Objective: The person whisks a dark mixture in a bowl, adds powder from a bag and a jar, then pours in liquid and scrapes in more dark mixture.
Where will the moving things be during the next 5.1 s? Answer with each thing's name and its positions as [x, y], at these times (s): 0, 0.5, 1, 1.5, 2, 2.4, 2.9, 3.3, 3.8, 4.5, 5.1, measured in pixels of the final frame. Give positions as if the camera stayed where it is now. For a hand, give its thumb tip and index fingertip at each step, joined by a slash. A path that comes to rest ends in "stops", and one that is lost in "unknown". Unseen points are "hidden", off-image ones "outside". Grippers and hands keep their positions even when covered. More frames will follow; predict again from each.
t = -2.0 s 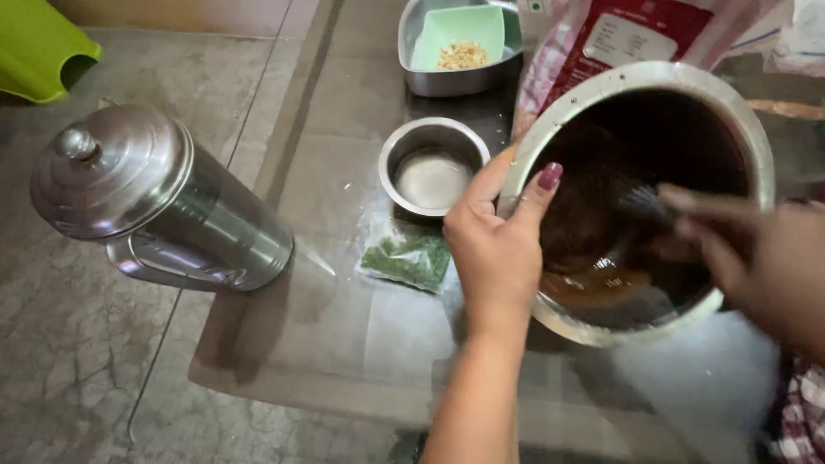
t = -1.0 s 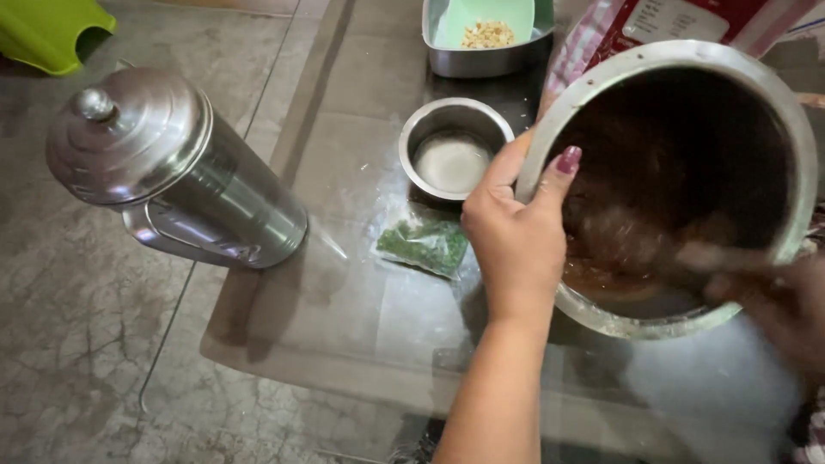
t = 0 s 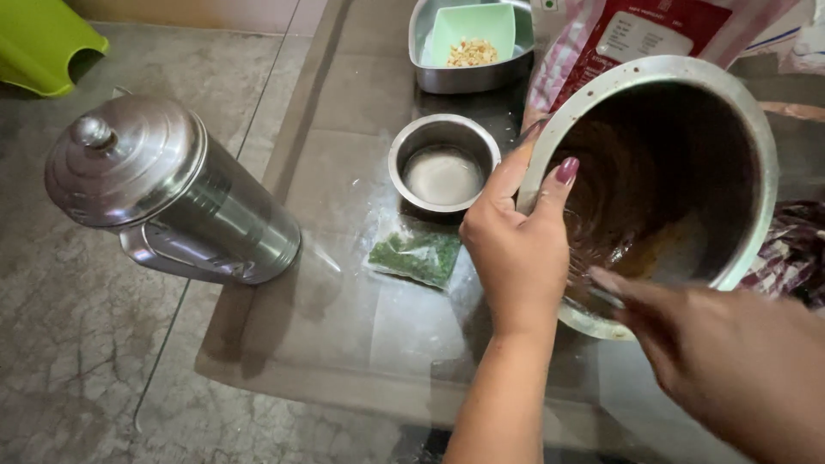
large steel mixing pot: [647, 197] [652, 200] [660, 201] [670, 201] [667, 206] [665, 212] [661, 202] [659, 210] [651, 211] [643, 213] [645, 221]
steel wire whisk: [601, 291] [602, 225] [616, 178] [627, 167] [646, 160] [615, 206] [653, 191] [638, 187] [600, 215] [641, 184] [655, 202]
left hand: [572, 162]/[544, 122] [570, 167]/[544, 132] [582, 161]/[553, 127] [585, 169]/[559, 137] [586, 173]/[562, 133] [588, 172]/[560, 134] [586, 172]/[555, 134] [573, 172]/[547, 149] [553, 177]/[535, 162] [537, 173]/[520, 164] [536, 174]/[527, 164]
right hand: [643, 318]/[619, 285] [637, 258]/[622, 224] [662, 214]/[639, 191] [668, 193]/[645, 169] [673, 174]/[663, 154] [659, 239]/[658, 222] [666, 215]/[652, 186] [670, 223]/[637, 181] [629, 241]/[605, 215] [674, 201]/[661, 187] [672, 224]/[666, 206]

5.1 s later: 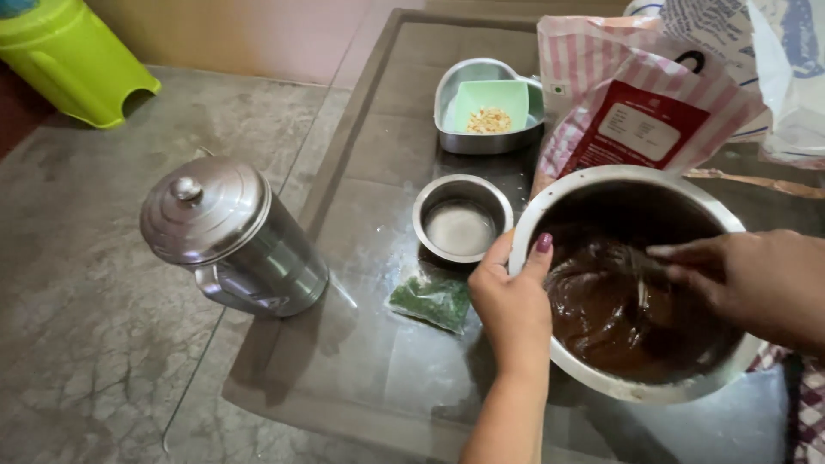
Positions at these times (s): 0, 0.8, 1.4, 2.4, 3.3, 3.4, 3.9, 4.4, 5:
large steel mixing pot: [641, 284] [633, 291] [654, 292] [638, 282] [645, 270] [649, 271] [664, 283] stops
steel wire whisk: [655, 264] [641, 226] [684, 223] [711, 211] [678, 253] [678, 243] [724, 246] [722, 272] [658, 272]
left hand: [547, 237]/[539, 226] [548, 240]/[542, 227] [552, 240]/[534, 206] [525, 234]/[523, 207] [533, 228]/[521, 214] [540, 232]/[525, 210] [556, 240]/[538, 211] [552, 250]/[533, 221] [556, 240]/[535, 209]
right hand: [670, 286]/[665, 268] [622, 217]/[645, 219] [683, 190]/[677, 213] [727, 169]/[709, 194] [669, 233]/[671, 254] [650, 217]/[643, 238] [712, 224]/[711, 241] [691, 265]/[690, 283] [606, 278]/[606, 289]

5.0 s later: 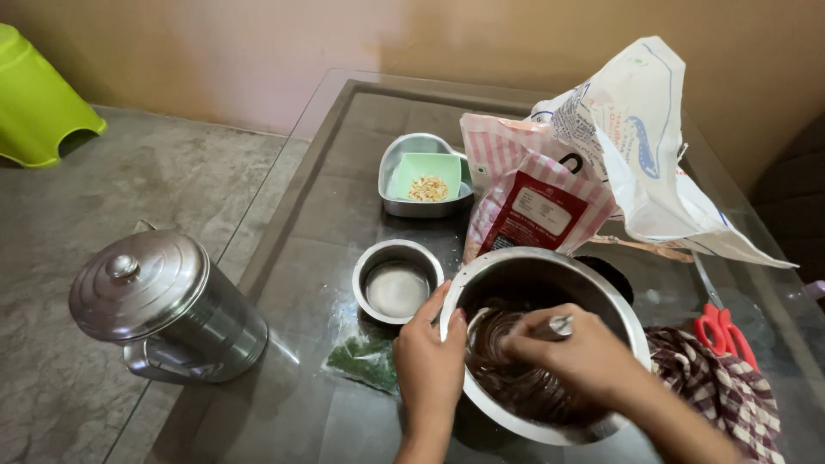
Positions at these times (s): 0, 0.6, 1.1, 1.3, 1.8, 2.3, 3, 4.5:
steel wire whisk: [541, 335] [547, 325] [554, 306] [578, 342] [560, 346] [533, 313] [553, 334] [549, 320]
right hand: [501, 341]/[504, 349] [513, 320]/[504, 324] [527, 306]/[524, 310] [546, 348]/[545, 354] [524, 351]/[519, 363] [496, 313]/[494, 317] [519, 336]/[520, 356] [515, 327]/[512, 348]

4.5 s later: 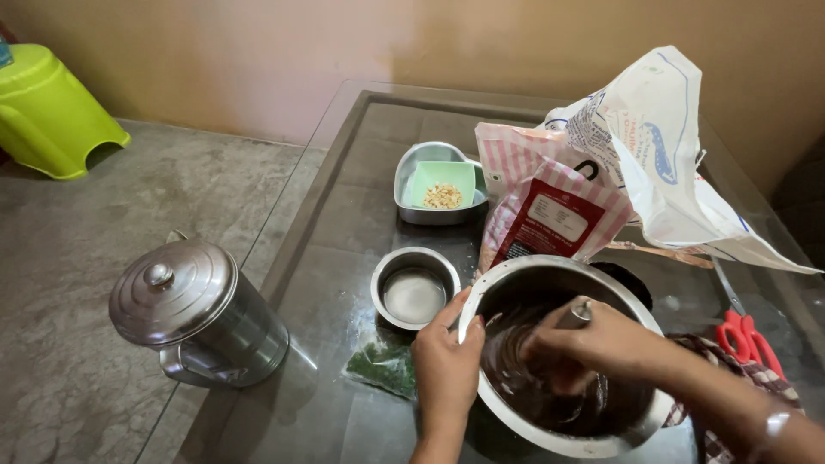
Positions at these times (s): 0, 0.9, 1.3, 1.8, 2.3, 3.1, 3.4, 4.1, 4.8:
steel wire whisk: [567, 325] [613, 314] [537, 296] [575, 295] [611, 296] [634, 314] [647, 313] [581, 327] [598, 323]
left hand: [479, 316]/[467, 284] [473, 321]/[461, 291] [479, 319]/[468, 288] [479, 319]/[468, 286] [476, 317]/[467, 287] [470, 312]/[459, 288] [456, 307]/[447, 296] [479, 307]/[471, 296] [462, 311]/[445, 279]
right hand: [533, 332]/[530, 354] [584, 318]/[590, 327] [515, 293]/[508, 308] [553, 290]/[550, 305] [622, 263]/[602, 282] [654, 275]/[626, 290] [660, 274]/[637, 289] [556, 300]/[573, 321] [614, 292]/[632, 281]

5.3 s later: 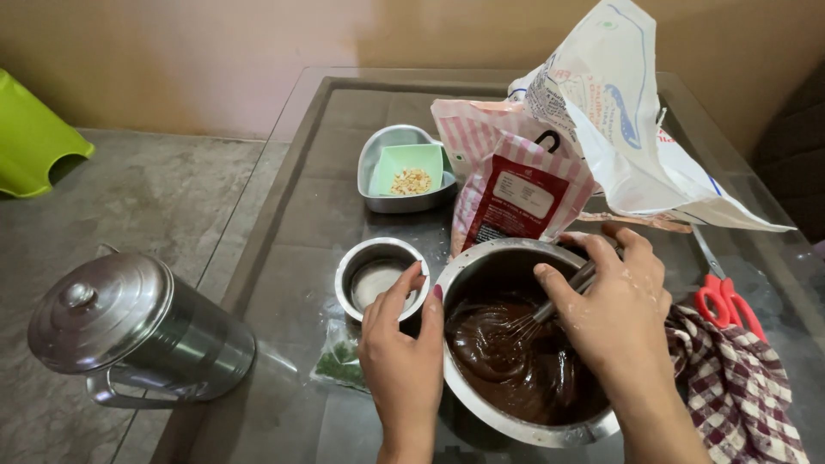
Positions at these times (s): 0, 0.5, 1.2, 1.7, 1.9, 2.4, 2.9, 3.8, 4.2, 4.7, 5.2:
pink striped powder bag with red label: [516, 179] [516, 179] [523, 172] [516, 161] [515, 167] [508, 170] [513, 188] [509, 177] [510, 185] [505, 203] [516, 199]
steel measuring cup with handle: hidden hidden hidden hidden hidden [503, 167] [506, 173] [529, 115] [538, 115] [535, 115] [523, 167]
left hand: [433, 295]/[416, 268] [454, 289]/[441, 252] [505, 187]/[492, 138] [518, 164]/[501, 156] [489, 169]/[485, 188] [482, 190]/[483, 177] [473, 210]/[451, 194] [462, 209]/[426, 220] [455, 218]/[422, 224] [453, 218]/[420, 224] [414, 195]/[407, 221]
right hand: [541, 273]/[568, 241] [514, 272]/[535, 240] [556, 174]/[556, 154] [540, 160]/[526, 155] [530, 167]/[521, 151] [531, 168]/[535, 167] [532, 162]/[544, 160] [572, 127]/[577, 126] [584, 119]/[588, 123] [603, 107]/[601, 124] [607, 164]/[598, 169]

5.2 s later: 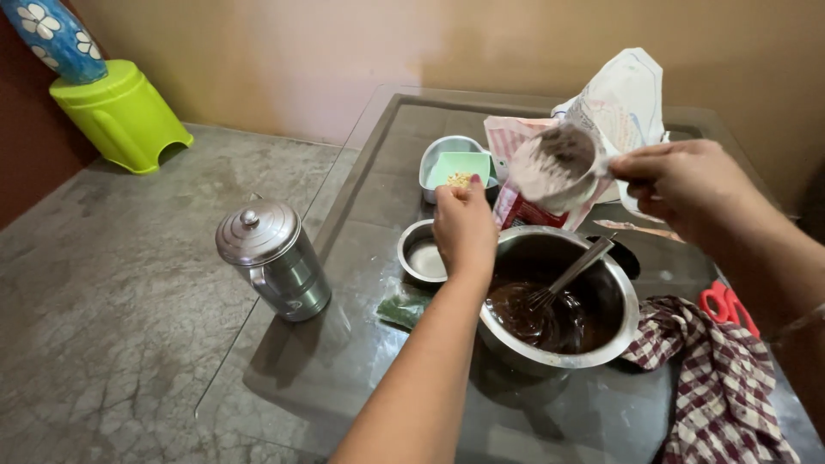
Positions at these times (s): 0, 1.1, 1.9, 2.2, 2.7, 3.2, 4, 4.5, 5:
pink striped powder bag with red label: [534, 191] [534, 191] [534, 191] [534, 191] [547, 175] [549, 180] [549, 182] [541, 180] [560, 188]
steel measuring cup with handle: [557, 165] [531, 260] [528, 255] [556, 214] [554, 103] [557, 72] [560, 148] hidden hidden
left hand: [476, 178]/[467, 198] [466, 188]/[473, 215] [478, 186]/[476, 206] [495, 180]/[488, 153] [522, 191]/[531, 148] [528, 178]/[536, 138] [527, 178]/[525, 164] [495, 183]/[502, 153] [481, 158]/[474, 112]
right hand: [617, 165]/[612, 170] [567, 296]/[553, 288] [564, 298]/[557, 273] [587, 229]/[590, 214] [581, 102]/[599, 93] [579, 88]/[596, 82] [583, 150]/[599, 135] [546, 137]/[545, 130] [524, 154]/[528, 130]

